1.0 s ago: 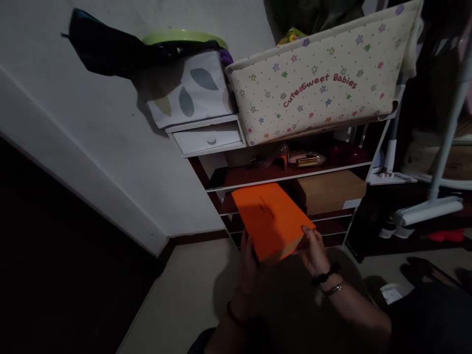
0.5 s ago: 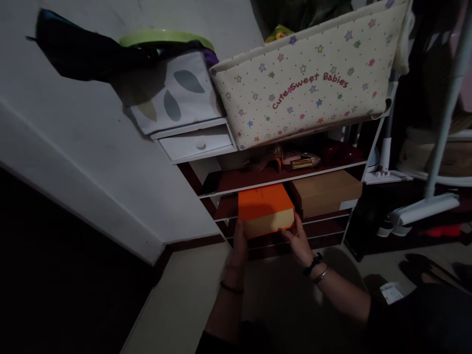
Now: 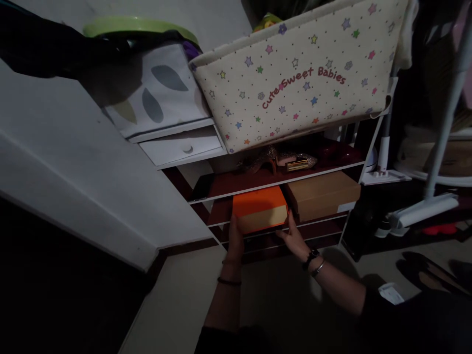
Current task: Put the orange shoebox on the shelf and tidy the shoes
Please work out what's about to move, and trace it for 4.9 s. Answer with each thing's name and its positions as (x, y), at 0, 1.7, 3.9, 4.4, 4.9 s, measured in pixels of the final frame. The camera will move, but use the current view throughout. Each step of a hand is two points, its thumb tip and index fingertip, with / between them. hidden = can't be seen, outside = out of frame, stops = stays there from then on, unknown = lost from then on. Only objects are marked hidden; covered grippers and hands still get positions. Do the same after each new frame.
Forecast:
brown cardboard shoebox: (323, 197) (321, 194) (330, 190) stops
sparkly gold high heel: (262, 161) (262, 161) hidden (246, 168) (246, 169)
sparkly gold high heel: (297, 162) (297, 162) (288, 159) (267, 164) (266, 165)
right hand: (276, 230)/(290, 208) (354, 197)/(363, 190) (283, 162)/(295, 148) (262, 178)/(269, 158) (267, 180)/(268, 157)

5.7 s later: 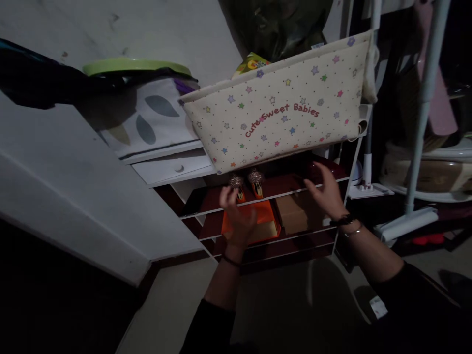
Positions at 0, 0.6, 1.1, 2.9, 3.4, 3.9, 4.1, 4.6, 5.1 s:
dark red shoe: (310, 172) (301, 167) (293, 168) (283, 172) (287, 176) stops
dark red shoe: (330, 170) (325, 167) (323, 166) hidden (303, 172) stops
left hand: (254, 203)/(239, 187) (315, 177)/(309, 165) (300, 175)/(288, 159) (291, 181)/(273, 163) (298, 246)/(288, 228) (294, 271)/(266, 218) (297, 320)/(256, 219) (294, 325)/(262, 227) (302, 298)/(295, 312)
right hand: (305, 179)/(311, 162) (330, 170)/(333, 167) (318, 171)/(324, 164) unknown

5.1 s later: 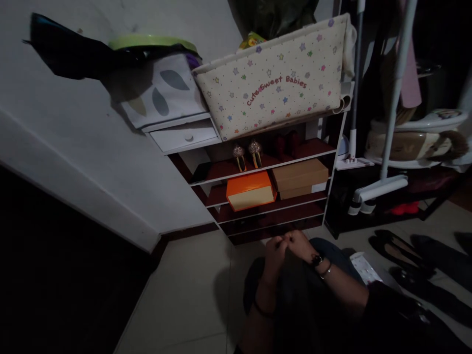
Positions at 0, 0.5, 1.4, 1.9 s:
left hand: (288, 236)/(283, 247) (288, 243)/(281, 256) (294, 226)/(289, 240) (275, 235)/(274, 246)
right hand: (280, 234)/(290, 242) (294, 241)/(297, 248) (294, 236)/(301, 244) (283, 204)/(281, 192)

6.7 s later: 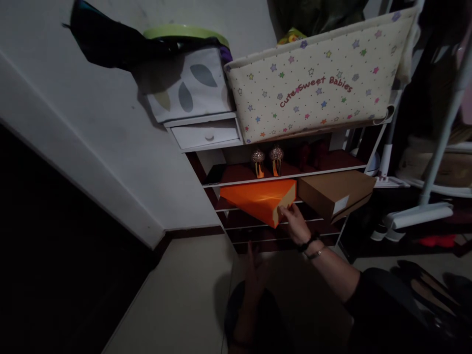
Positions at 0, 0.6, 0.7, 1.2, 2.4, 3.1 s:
sparkly gold high heel: (277, 160) (277, 160) (277, 160) (276, 156) (290, 161) (290, 161)
dark red shoe: (321, 152) (329, 151) (335, 154) (343, 155) stops
right hand: (281, 208)/(286, 198) (318, 160)/(323, 144) (330, 160)/(342, 147) (278, 168)/(267, 156) (261, 174)/(249, 159) (261, 165)/(268, 151)

